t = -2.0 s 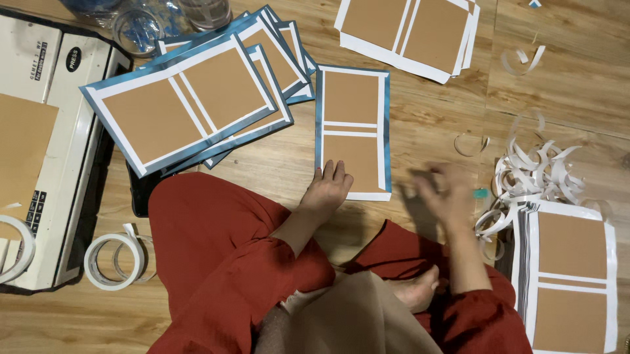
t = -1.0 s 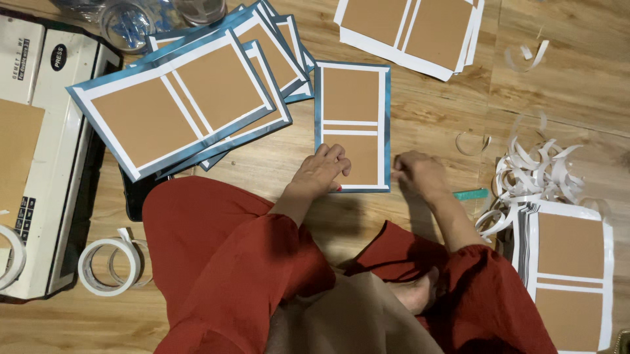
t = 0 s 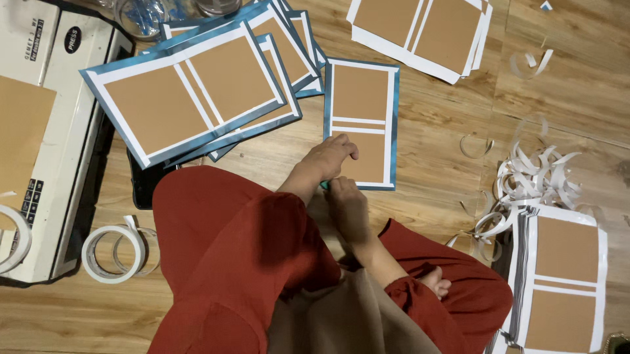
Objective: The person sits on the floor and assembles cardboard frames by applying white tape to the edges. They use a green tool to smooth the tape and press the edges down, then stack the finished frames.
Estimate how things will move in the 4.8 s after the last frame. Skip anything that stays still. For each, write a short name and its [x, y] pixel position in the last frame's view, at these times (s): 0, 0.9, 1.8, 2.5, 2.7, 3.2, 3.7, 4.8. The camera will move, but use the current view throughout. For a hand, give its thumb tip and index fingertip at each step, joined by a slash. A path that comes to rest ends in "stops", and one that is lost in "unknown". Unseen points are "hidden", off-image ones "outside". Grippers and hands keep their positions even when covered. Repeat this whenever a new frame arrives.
cardboard cover with blue and white edges: [360, 125] [362, 124] [342, 112] [226, 57] [228, 65] stops
cardboard cover with white flaps and blue backing: [418, 24] [418, 24] [418, 24] outside [416, 11] [399, 128] [385, 138] [387, 137]
green smoothing tool: [327, 186] [414, 181] [461, 202] stops
left hand: [340, 167]/[353, 162] [349, 157]/[353, 158] [297, 108]/[301, 83] [272, 116]/[275, 99] [274, 111]/[281, 102] [317, 162]/[334, 149] [301, 166]/[324, 153] [320, 179]/[324, 152]
right hand: [333, 193]/[339, 189] [411, 187]/[421, 183] [394, 154]/[386, 152] [427, 65]/[429, 66] [415, 84]/[420, 85] [396, 181]/[395, 179] [327, 180]/[328, 177] [584, 220]/[584, 218]

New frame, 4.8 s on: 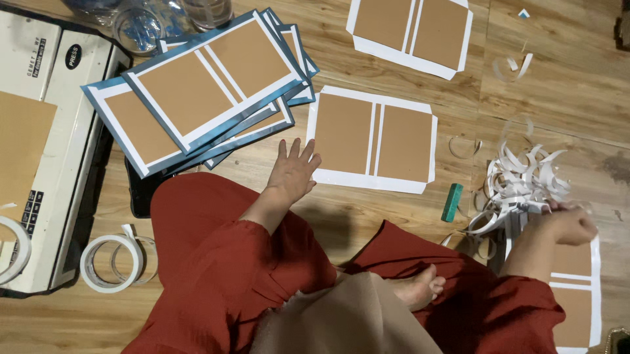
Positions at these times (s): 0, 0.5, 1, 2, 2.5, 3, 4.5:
green smoothing tool: [452, 203] [452, 203] [452, 203] [452, 203] [452, 203] [452, 203] [323, 187]
left hand: [313, 184]/[316, 158] [330, 204]/[325, 163] [340, 173]/[340, 166] [346, 177]/[358, 156] [341, 205]/[343, 158] [326, 171]/[330, 140] [314, 161]/[338, 150]
right hand: [571, 215]/[570, 213] [412, 174]/[417, 185] [379, 195]/[392, 169] [396, 180]/[408, 157] [370, 195]/[394, 166] [369, 188]/[394, 158] [334, 197]/[335, 184]

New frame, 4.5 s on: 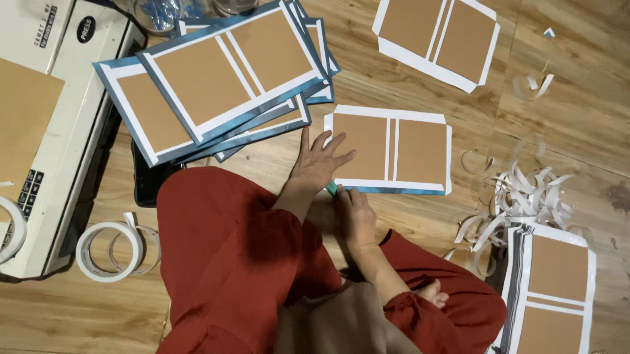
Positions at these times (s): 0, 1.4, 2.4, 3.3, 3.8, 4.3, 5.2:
cardboard cover with white flaps and blue backing: [392, 149] [392, 152] [398, 154] [391, 151] [389, 147] [390, 149] [378, 153]
green smoothing tool: [333, 189] [470, 206] [474, 210] stops
left hand: [327, 161]/[352, 152] [330, 172]/[353, 159] [324, 154]/[327, 135] [326, 172]/[337, 149] [325, 171]/[337, 148] [324, 169]/[336, 147] [354, 179]/[354, 172]
right hand: [343, 199]/[346, 187] [457, 204]/[467, 207] [394, 121]/[393, 111] [336, 186]/[338, 184] [407, 182]/[408, 179] [503, 200]/[501, 205] [416, 195]/[438, 190]

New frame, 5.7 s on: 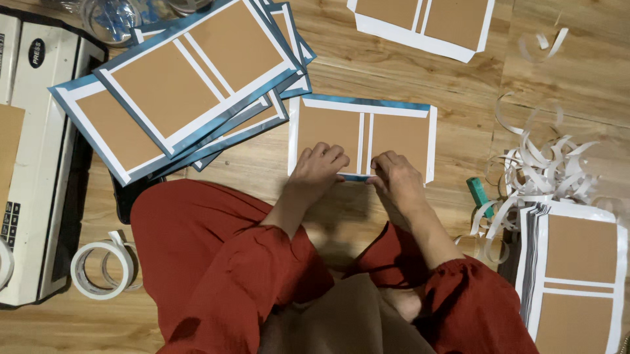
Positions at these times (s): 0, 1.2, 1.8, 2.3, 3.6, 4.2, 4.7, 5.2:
left hand: [343, 177]/[339, 164] [357, 211]/[369, 172] [383, 170]/[373, 165] [378, 191]/[390, 169] [386, 168]/[382, 160] [375, 188]/[385, 160] [364, 215]/[361, 170] [339, 198]/[311, 165]
right hand: [366, 182]/[375, 171] [388, 186]/[397, 160] [396, 175]/[404, 176] [403, 174]/[407, 174] [403, 175]/[414, 168] [376, 187]/[386, 162] [383, 196]/[416, 167] [398, 190]/[430, 168]

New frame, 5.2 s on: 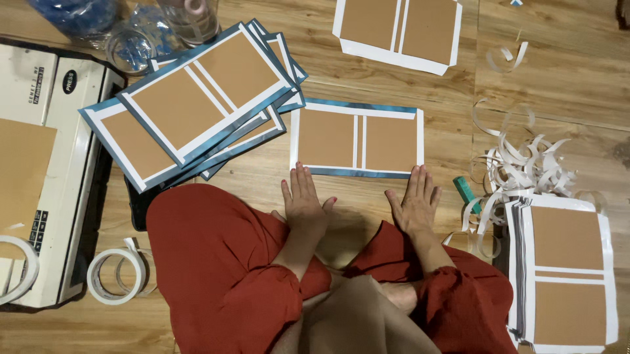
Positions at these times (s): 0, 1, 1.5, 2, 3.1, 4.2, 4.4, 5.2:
cardboard cover with white flaps and blue backing: [359, 140] [361, 149] [360, 149] [362, 147] [364, 165] [350, 162] [367, 164] [335, 128]
green smoothing tool: [468, 196] [411, 172] [414, 171] [371, 174] [466, 194] stops
left hand: [334, 201]/[307, 172] [316, 185]/[323, 159] [307, 182]/[323, 161] [309, 177]/[324, 162] [314, 203]/[322, 175] [264, 144]/[309, 138] [282, 149]/[273, 139] [315, 173]/[310, 161]
right hand: [388, 192]/[416, 170] [408, 178]/[417, 173] [407, 179]/[416, 177] [372, 185]/[379, 181] [398, 181]/[397, 189] [381, 188]/[382, 200] [401, 179]/[402, 184] [364, 152]/[366, 144]

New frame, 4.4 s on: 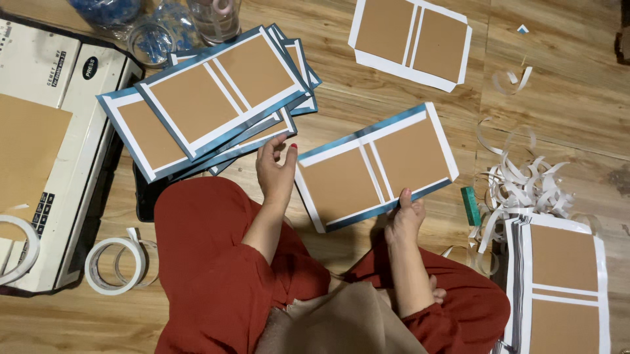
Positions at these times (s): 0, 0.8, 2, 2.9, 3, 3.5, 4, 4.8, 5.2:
cardboard cover with white flaps and blue backing: [375, 170] [348, 132] [355, 138] [355, 139] [357, 137] [355, 136] [354, 137] [358, 146] [360, 143]
left hand: [295, 148]/[287, 137] [323, 175]/[319, 163] [323, 184]/[322, 154] [323, 183]/[323, 152] [324, 183]/[323, 152] [324, 183]/[323, 153] [324, 186]/[323, 155] [340, 184]/[340, 182] [342, 184]/[338, 186]
right hand: [408, 187]/[408, 192] [375, 157]/[377, 150] [325, 203]/[328, 201] [329, 200]/[328, 199] [330, 203]/[333, 200] [325, 205]/[325, 204] [515, 199]/[512, 191] [385, 194]/[396, 190] [367, 209]/[371, 183]

